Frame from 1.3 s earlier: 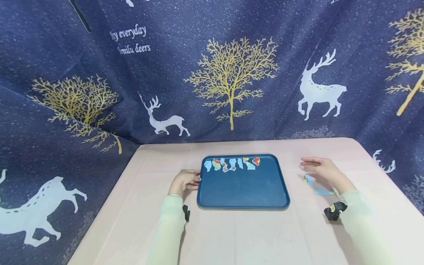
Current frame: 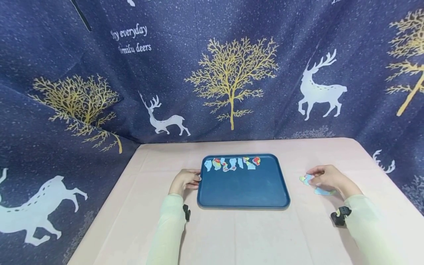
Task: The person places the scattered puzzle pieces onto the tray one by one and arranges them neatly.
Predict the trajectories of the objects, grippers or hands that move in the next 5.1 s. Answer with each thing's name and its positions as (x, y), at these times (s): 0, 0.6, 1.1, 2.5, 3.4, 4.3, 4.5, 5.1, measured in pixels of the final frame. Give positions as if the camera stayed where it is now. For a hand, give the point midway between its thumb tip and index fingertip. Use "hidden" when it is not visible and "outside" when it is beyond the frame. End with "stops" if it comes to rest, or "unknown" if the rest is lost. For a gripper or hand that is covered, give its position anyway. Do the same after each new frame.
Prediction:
small light blue puzzle piece with yellow and red patch: (306, 180) (304, 177) (298, 170) (265, 161) stops
right hand: (309, 179) (309, 176) (300, 165) (267, 157) (266, 160) (276, 153) (285, 152) (305, 159)

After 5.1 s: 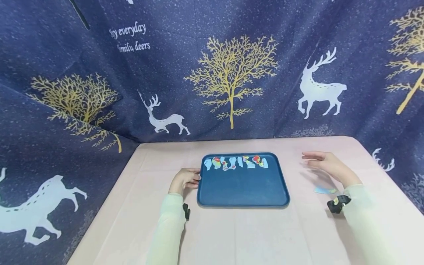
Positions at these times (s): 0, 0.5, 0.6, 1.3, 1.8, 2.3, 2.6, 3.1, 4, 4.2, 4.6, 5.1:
long curved light blue puzzle piece: (325, 190) (325, 190) (325, 190) (321, 190) (321, 189) (321, 189) (321, 188) (306, 175) (262, 159) (250, 160) (232, 163) (216, 167)
right hand: (305, 158) (317, 173) (318, 175) (319, 190) (320, 190) (320, 190) (320, 186) (304, 170) (264, 153) (252, 154) (234, 158) (217, 163)

